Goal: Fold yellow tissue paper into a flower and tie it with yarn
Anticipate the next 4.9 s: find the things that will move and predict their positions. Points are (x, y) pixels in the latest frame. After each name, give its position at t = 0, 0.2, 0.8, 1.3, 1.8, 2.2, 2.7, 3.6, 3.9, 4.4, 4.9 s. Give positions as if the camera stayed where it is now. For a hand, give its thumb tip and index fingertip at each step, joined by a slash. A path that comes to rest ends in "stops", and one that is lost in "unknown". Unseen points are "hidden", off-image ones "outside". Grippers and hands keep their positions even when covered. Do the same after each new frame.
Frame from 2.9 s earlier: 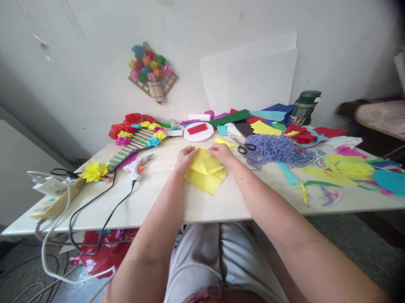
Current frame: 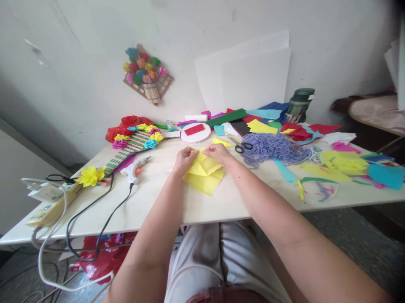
folded yellow tissue paper: (204, 163) (202, 158) (195, 151) (198, 151) (198, 152) (200, 153) (201, 156) (201, 158) stops
left hand: (199, 152)/(196, 154) (195, 148)/(193, 151) (185, 145)/(183, 147) (189, 148)/(191, 145) (190, 147)/(189, 150) (191, 149)/(189, 151) (193, 151)/(190, 153) (192, 153)/(192, 150) (191, 152)/(192, 151) (196, 153)/(193, 146) (197, 152)/(195, 143)
right hand: (202, 151)/(204, 154) (208, 141)/(206, 149) (203, 152)/(206, 153) (208, 148)/(209, 148) (208, 143)/(209, 149) (208, 149)/(209, 149) (209, 150)/(208, 149) (211, 150)/(207, 148) (209, 148)/(208, 150) (206, 151)/(205, 146) (206, 148)/(209, 153)

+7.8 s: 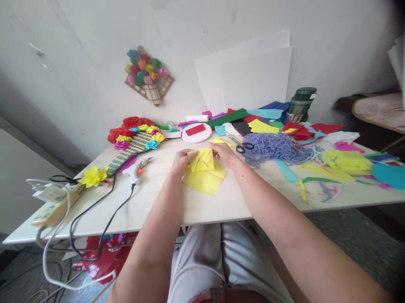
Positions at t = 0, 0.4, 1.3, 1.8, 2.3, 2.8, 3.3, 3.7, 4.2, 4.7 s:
left hand: (198, 153)/(197, 154) (198, 154)/(197, 154) (200, 154)/(201, 155) (199, 155)/(199, 154) (197, 155)/(196, 144) (198, 157)/(194, 140) (197, 153)/(198, 147) (199, 155)/(199, 149) (200, 156)/(200, 152) (201, 156)/(200, 153)
right hand: (208, 144)/(212, 153) (206, 148)/(212, 154) (203, 152)/(206, 155) (204, 149)/(205, 151) (204, 150)/(205, 151) (206, 148)/(207, 149) (206, 147)/(207, 149) (205, 148)/(206, 149) (203, 153)/(204, 150) (203, 155)/(203, 149)

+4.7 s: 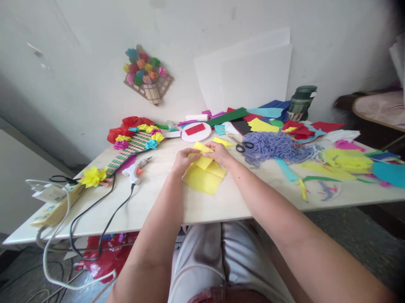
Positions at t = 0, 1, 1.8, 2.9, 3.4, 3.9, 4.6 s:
folded yellow tissue paper: (202, 155) (200, 156) (199, 154) (195, 152) stops
left hand: (200, 155)/(200, 152) (200, 156)/(202, 154) (198, 153)/(199, 152) (194, 150)/(195, 148) (196, 152)/(197, 150) stops
right hand: (203, 155)/(202, 149) (201, 156)/(200, 148) (201, 155)/(200, 143) (209, 154)/(198, 144) (202, 157)/(196, 158) (199, 156)/(200, 157) (200, 154)/(203, 155)

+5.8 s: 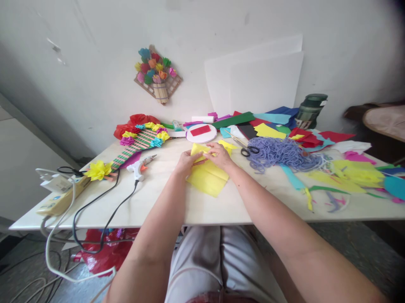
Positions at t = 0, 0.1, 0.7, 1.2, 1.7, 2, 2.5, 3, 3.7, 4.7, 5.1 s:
right hand: (205, 154)/(207, 157) (206, 152)/(207, 154) (214, 148)/(213, 146) (207, 153)/(207, 152) (208, 153)/(210, 154) (207, 154)/(213, 157) (209, 149)/(218, 154) (210, 148)/(217, 153) (206, 155)/(211, 157) (208, 150)/(213, 155) (205, 153)/(205, 155)

